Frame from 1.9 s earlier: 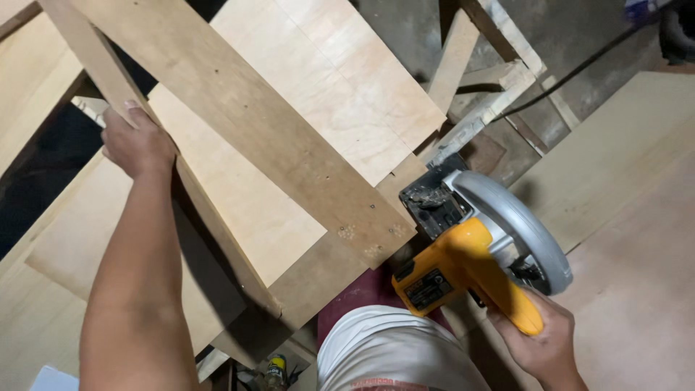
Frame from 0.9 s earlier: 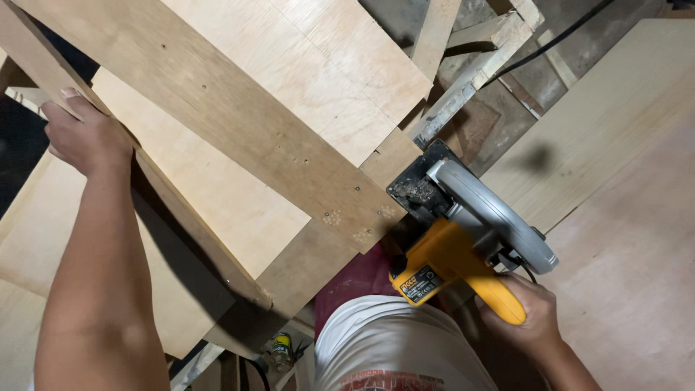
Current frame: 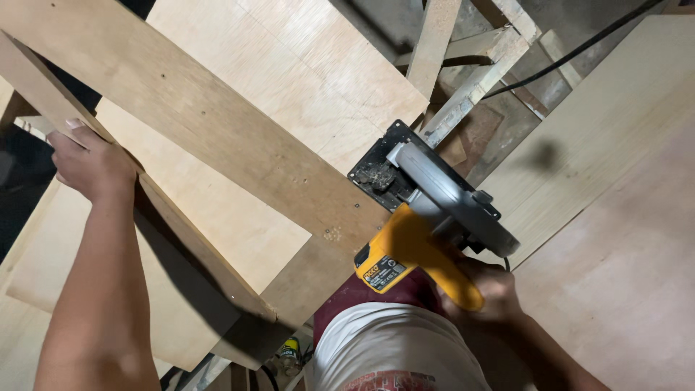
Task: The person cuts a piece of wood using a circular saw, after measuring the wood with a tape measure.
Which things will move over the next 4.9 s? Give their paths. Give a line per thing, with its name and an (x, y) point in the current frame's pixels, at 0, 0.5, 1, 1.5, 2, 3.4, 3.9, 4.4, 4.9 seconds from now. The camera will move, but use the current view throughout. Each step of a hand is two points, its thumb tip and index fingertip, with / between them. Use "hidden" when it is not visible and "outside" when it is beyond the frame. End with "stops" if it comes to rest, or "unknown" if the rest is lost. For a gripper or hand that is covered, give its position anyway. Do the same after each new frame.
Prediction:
yellow and grey circular saw: (426, 223) (418, 217) (417, 217) (422, 217) (422, 213) (453, 236) (454, 236) (484, 245) (383, 252)
wooden T-square saw guide with diagonal brace: (206, 136) (186, 126) (172, 119) (170, 120) (161, 104) (189, 116) (191, 116) (201, 116) (208, 111)
left hand: (66, 125)/(79, 140) (56, 126)/(66, 144) (41, 122)/(60, 131) (50, 125)/(62, 144) (61, 127)/(75, 148) (56, 118)/(70, 142) (58, 117)/(69, 138) (64, 129)/(44, 121) (139, 172)/(111, 167)
right hand: (440, 274)/(445, 276) (432, 296)/(438, 295) (419, 300)/(433, 296) (419, 302)/(421, 249) (421, 294)/(425, 246) (465, 306)/(453, 261) (459, 301)/(457, 259) (483, 319)/(495, 268) (417, 315)/(409, 276)

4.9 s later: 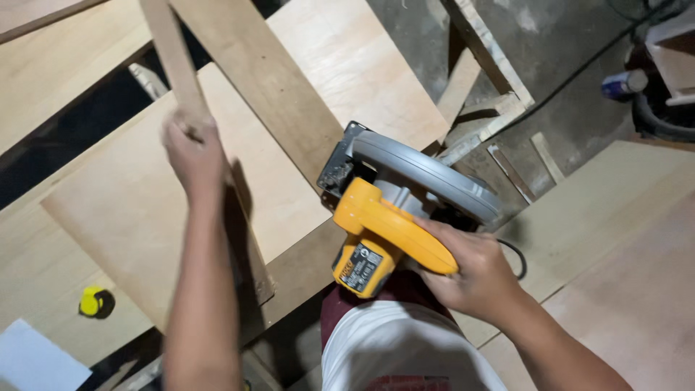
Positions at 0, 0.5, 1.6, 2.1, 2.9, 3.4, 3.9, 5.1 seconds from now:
yellow and grey circular saw: (399, 209) (362, 261) (401, 203) (570, 266) (646, 205) (599, 104) (544, 73) (505, 88)
left hand: (207, 128)/(185, 120) (311, 284)/(308, 276) (416, 277)/(372, 232) (606, 280)/(550, 260) (587, 187)/(558, 171) (557, 73)/(558, 37) (511, 163)/(504, 139) (583, 173)/(539, 161)
right hand: (415, 269)/(416, 228) (405, 300)/(383, 268) (424, 254)/(421, 218) (545, 305)/(562, 296) (647, 229)/(667, 210) (595, 140)/(615, 123) (547, 107)/(562, 83) (503, 124)/(506, 93)

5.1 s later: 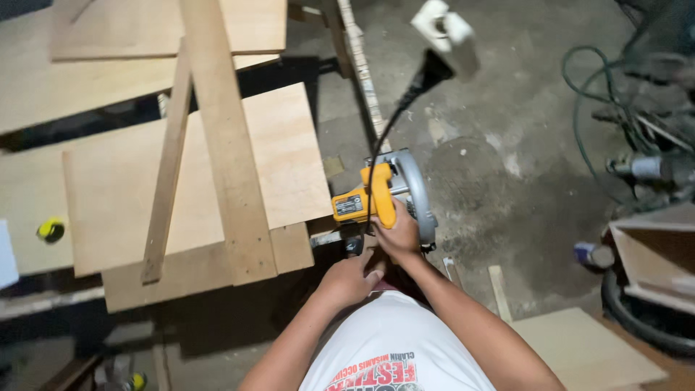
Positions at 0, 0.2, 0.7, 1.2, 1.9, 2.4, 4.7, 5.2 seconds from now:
yellow and grey circular saw: (386, 199) (387, 199) (393, 192) (398, 192) (404, 191) (417, 199) hidden (198, 167)
left hand: (383, 278)/(374, 260) (352, 284)/(341, 266) (312, 344)/(313, 346) (321, 321)/(319, 317) (272, 295)/(271, 290) (217, 280)/(220, 275) (156, 100)/(156, 106) (151, 96)/(153, 100)
right hand: (373, 224)/(389, 203) (375, 222)/(391, 200) (379, 223)/(396, 199) (384, 217)/(398, 197) (388, 219)/(399, 200) (398, 225)/(419, 211) unknown

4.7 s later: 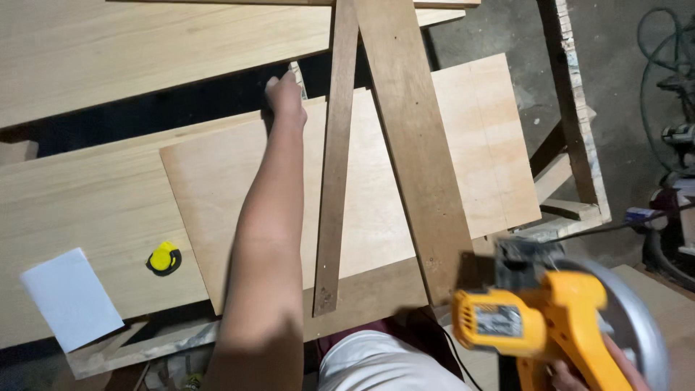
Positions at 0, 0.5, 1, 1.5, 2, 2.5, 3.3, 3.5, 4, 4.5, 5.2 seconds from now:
yellow and grey circular saw: hidden (393, 179) (373, 126) (374, 126) (356, 149) (297, 227) (240, 207) (247, 208) (275, 205) stops
pale rectangular plywood panel: (358, 185) (358, 185) (358, 185) (358, 185) (358, 185) (358, 185) (358, 185) (358, 185) (367, 168) (367, 167) (360, 171)
long pale wooden board: (163, 49) (163, 49) (90, 47) (142, 36) (118, 41) stops
left hand: (292, 78)/(290, 86) (277, 71)/(261, 74) (294, 76)/(279, 80) (299, 47)/(284, 50) (245, 90)/(240, 80) (276, 292)/(274, 281) (260, 304)/(220, 291) (221, 300)/(219, 293) (244, 289)/(216, 293) (227, 302)/(201, 296) (230, 307)/(211, 293)

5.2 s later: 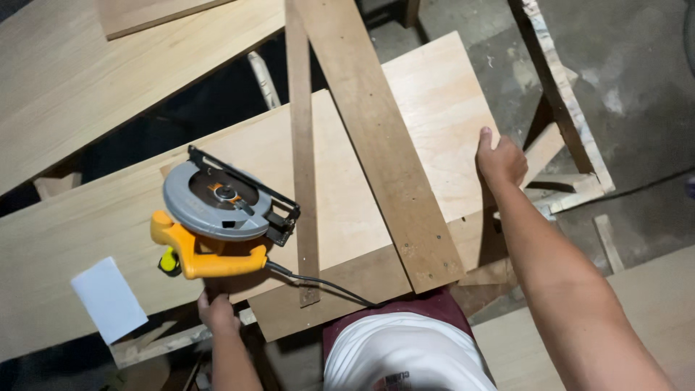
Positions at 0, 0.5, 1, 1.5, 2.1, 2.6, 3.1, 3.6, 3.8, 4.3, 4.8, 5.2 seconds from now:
wooden T-square saw guide with diagonal brace: (369, 119) (369, 119) (369, 119) (369, 119) (369, 119) (367, 111) (361, 99) (361, 109) (360, 108) (366, 107) (375, 110) (369, 110)
pale rectangular plywood panel: (331, 168) (333, 169) (328, 158) (325, 147) stops
left hand: (225, 303)/(209, 291) (227, 301)/(227, 299) (225, 297)/(224, 300) (224, 279)/(224, 281) (231, 280)/(226, 292) (262, 305)/(259, 301) (255, 296)/(252, 290) (258, 298)/(255, 292) (262, 299)/(255, 296) (252, 287)/(253, 287) (255, 284)/(247, 287) (254, 285)/(247, 286)
right hand: (487, 134)/(496, 154) (488, 134)/(496, 156) (487, 127)/(495, 153) (481, 110)/(491, 136) (498, 170)/(509, 161) (462, 249)/(486, 210) (456, 249)/(477, 203) (463, 248)/(481, 202) (464, 247)/(484, 200) (463, 248)/(483, 201) (468, 249)/(485, 203) (465, 249)/(487, 207)

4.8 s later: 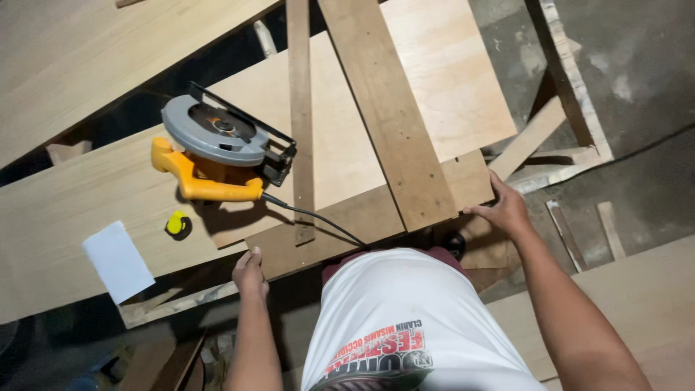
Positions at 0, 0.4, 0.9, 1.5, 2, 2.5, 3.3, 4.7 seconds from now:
wooden T-square saw guide with diagonal brace: (378, 76) (372, 76) (370, 71) (371, 71) (372, 71) (371, 78) (376, 71) (371, 64)
yellow and black tape measure: (178, 225) (178, 225) (178, 225) (178, 225) (178, 225) (178, 225) (178, 225) (305, 247)
left hand: (259, 250)/(251, 253) (257, 251)/(251, 253) (254, 253)/(251, 255) (256, 256)/(251, 259) (255, 255)/(251, 258) (253, 253)/(248, 255) (253, 253)/(251, 256) (323, 252)/(318, 240)
right hand: (467, 218)/(486, 173) (464, 218)/(488, 178) (461, 219)/(484, 176) (460, 219)/(482, 174) (461, 217)/(483, 173) (460, 218)/(482, 174) (454, 217)/(479, 170) (283, 251)/(272, 222)

